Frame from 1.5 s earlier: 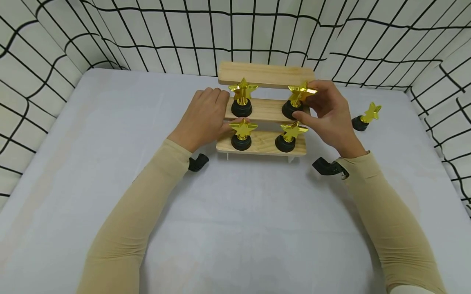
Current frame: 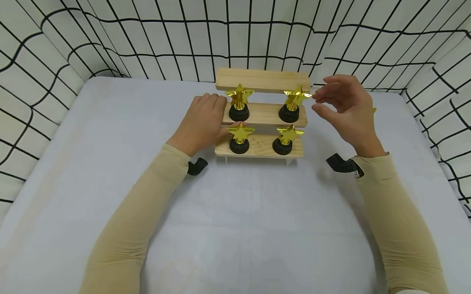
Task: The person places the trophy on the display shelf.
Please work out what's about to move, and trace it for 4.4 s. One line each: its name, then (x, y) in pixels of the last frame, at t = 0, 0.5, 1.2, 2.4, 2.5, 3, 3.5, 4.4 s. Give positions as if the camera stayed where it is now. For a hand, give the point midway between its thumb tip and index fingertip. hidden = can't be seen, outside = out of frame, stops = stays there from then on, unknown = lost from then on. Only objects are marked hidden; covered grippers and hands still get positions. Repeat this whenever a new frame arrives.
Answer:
right hand: (308, 95) (342, 86) (375, 85) (360, 109) (359, 110) (353, 115) stops

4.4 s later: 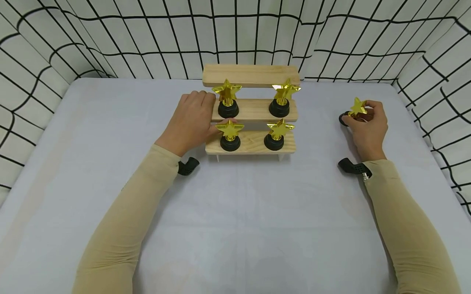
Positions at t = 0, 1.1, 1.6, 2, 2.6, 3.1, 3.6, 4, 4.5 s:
gold star trophy with black base: (353, 112) (348, 113) (348, 112) (349, 109) (349, 96) (342, 78) (325, 58) (309, 51) (292, 48)
right hand: (342, 108) (337, 112) (338, 109) (337, 107) (337, 96) (329, 79) (314, 62) (299, 53) (283, 51)

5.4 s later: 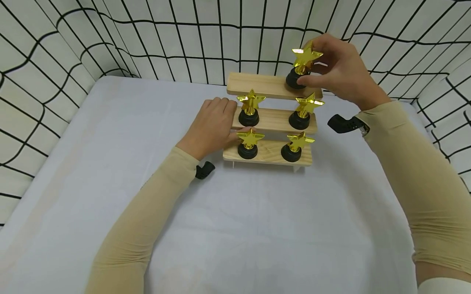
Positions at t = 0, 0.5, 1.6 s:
gold star trophy with black base: (302, 68) (294, 69) (284, 71)
right hand: (290, 70) (283, 72) (279, 70)

